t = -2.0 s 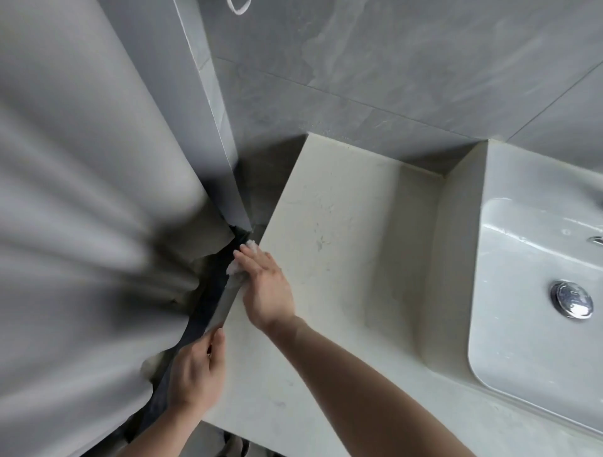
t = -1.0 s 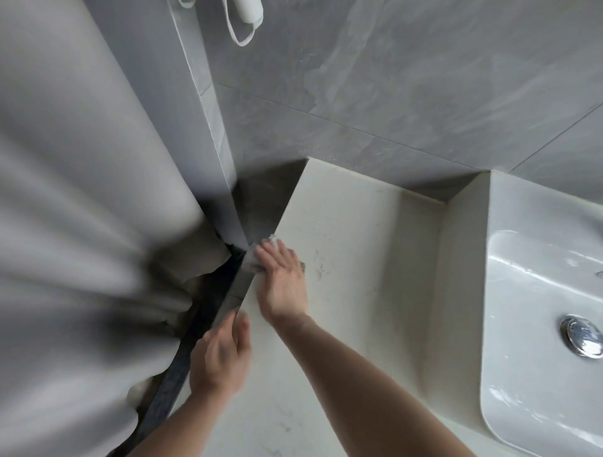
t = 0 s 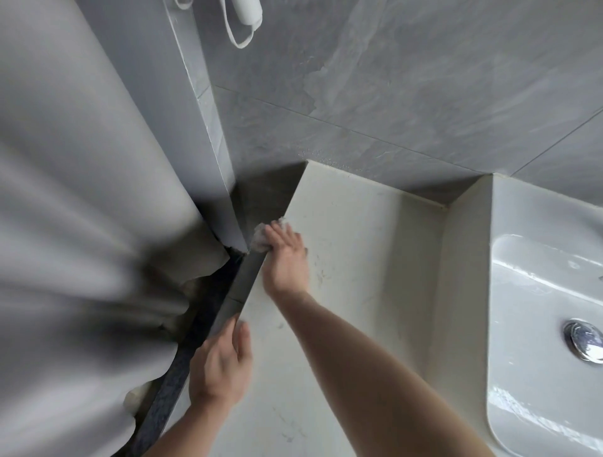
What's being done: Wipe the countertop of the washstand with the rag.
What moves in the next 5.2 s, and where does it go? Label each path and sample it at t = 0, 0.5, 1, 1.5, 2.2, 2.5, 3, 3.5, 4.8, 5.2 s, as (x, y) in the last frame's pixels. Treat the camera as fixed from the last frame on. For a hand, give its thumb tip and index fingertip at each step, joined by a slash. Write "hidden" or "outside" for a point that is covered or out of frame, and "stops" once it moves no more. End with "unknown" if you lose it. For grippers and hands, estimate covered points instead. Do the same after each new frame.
small gray rag: (267, 236) (409, 226) (271, 224) (413, 213) (277, 198) (393, 198) (354, 184) (338, 192) (399, 209) (272, 235)
right hand: (281, 258)/(269, 228) (412, 242)/(418, 226) (286, 238)/(278, 214) (418, 226)/(422, 213) (291, 203)/(280, 182) (400, 212)/(402, 195) (339, 205)/(360, 182) (344, 194)/(335, 187) (387, 229)/(402, 211) (279, 252)/(271, 229)

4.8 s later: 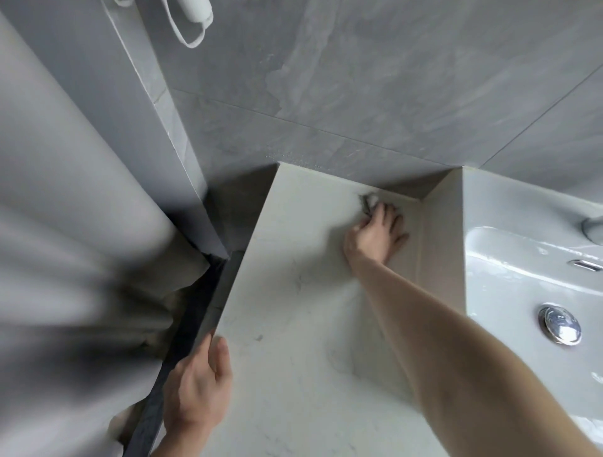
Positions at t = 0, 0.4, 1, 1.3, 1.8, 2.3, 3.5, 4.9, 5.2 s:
small gray rag: (374, 206) (246, 243) (388, 225) (363, 289) (332, 303) (243, 279) outside outside outside
left hand: (220, 335)/(215, 336) (219, 341)/(219, 346) (220, 341)/(217, 347) (221, 340)/(214, 340) (220, 340)/(217, 340) (220, 339)/(216, 339) (217, 342)/(215, 354) (232, 428)/(201, 367) (295, 456)/(282, 387)
right hand: (363, 228)/(377, 208) (254, 261)/(244, 237) (392, 251)/(403, 229) (369, 317)/(375, 291) (348, 302)/(339, 278) (255, 307)/(242, 273) outside outside outside

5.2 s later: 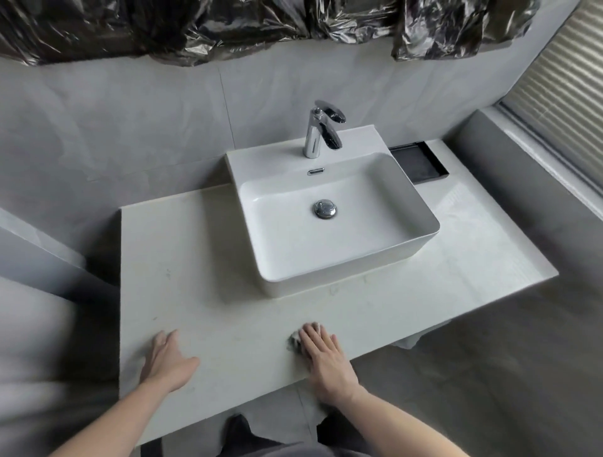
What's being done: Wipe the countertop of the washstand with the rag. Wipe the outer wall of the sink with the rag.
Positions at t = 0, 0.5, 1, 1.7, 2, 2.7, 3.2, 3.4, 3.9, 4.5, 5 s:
small gray rag: (301, 340) (396, 310) (406, 252) (241, 155) (215, 171) (229, 205) (242, 252) (248, 274) (268, 297) (295, 327) (291, 289)
left hand: (196, 360)/(178, 335) (312, 308)/(301, 291) (285, 265)/(274, 243) (261, 261)/(250, 246) (260, 259)/(250, 237) (230, 322)/(201, 296) (238, 339)/(201, 302) (239, 338)/(201, 302) (238, 338)/(201, 301) (233, 323)/(220, 302) (258, 260)/(250, 244)
right hand: (320, 364)/(306, 324) (412, 314)/(393, 299) (415, 258)/(404, 247) (256, 157)/(240, 163) (223, 170)/(220, 179) (230, 200)/(237, 203) (246, 258)/(248, 254) (251, 270)/(258, 267) (248, 267)/(249, 261) (305, 318)/(299, 324) (299, 290)/(289, 281)

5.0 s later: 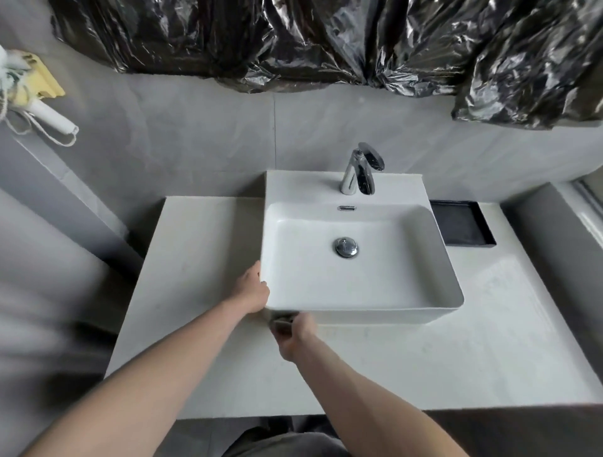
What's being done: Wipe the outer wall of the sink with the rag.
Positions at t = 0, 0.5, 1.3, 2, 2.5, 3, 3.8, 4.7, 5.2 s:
small gray rag: (284, 321) (394, 318) (437, 318) (462, 303) (448, 220) (429, 189) (435, 218) (448, 250) (455, 264)
left hand: (261, 282)/(260, 263) (260, 284)/(262, 261) (258, 287)/(266, 268) (260, 287)/(252, 263) (256, 283)/(245, 264) stops
right hand: (291, 324)/(284, 312) (402, 318)/(397, 307) (449, 326)/(443, 314) (460, 296)/(453, 288) (444, 220)/(450, 223) (426, 189)/(416, 195) (436, 220)/(423, 219) (445, 259)/(433, 255) (456, 269)/(444, 275)

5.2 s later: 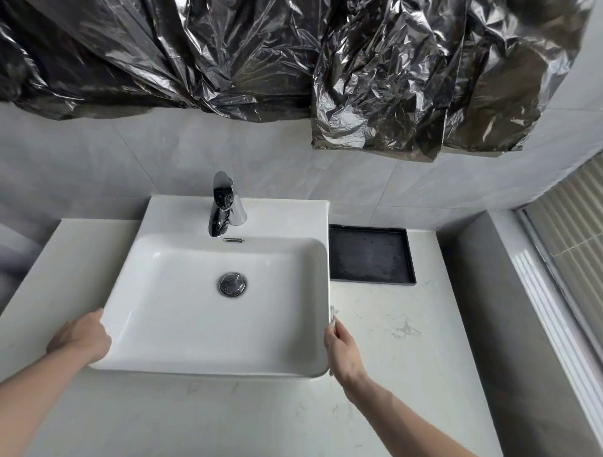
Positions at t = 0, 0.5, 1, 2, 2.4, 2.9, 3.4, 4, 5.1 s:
small gray rag: (333, 318) (327, 213) (252, 222) (240, 234) (149, 222) (169, 232) (149, 284) (163, 254) (183, 364)
left hand: (97, 335)/(99, 311) (95, 338)/(112, 317) (95, 337)/(111, 325) (88, 341)/(119, 319) (86, 341)/(114, 327) (82, 340)/(112, 325) (89, 340)/(111, 324) (87, 339)/(108, 326) (94, 338)/(115, 321)
right hand: (330, 323)/(318, 331) (321, 230)/(319, 218) (268, 250)/(248, 223) (242, 265)/(237, 229) (158, 255)/(142, 225) (180, 270)/(165, 241) (159, 294)/(147, 292) (162, 269)/(151, 264) (192, 369)/(176, 368)

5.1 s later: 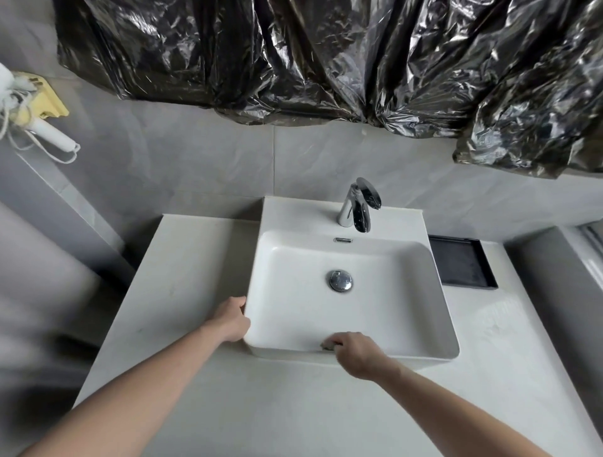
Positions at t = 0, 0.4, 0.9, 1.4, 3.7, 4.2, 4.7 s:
small gray rag: (329, 346) (301, 343) (390, 350) (425, 353) hidden hidden (266, 227)
left hand: (246, 319)/(254, 306) (244, 322)/(252, 314) (245, 321)/(256, 306) (244, 323)/(253, 307) (243, 322)/(254, 296) (242, 322)/(249, 298) (243, 322)/(244, 298)
right hand: (341, 349)/(320, 350) (310, 345)/(298, 343) (394, 347)/(391, 352) (431, 351)/(422, 355) unknown

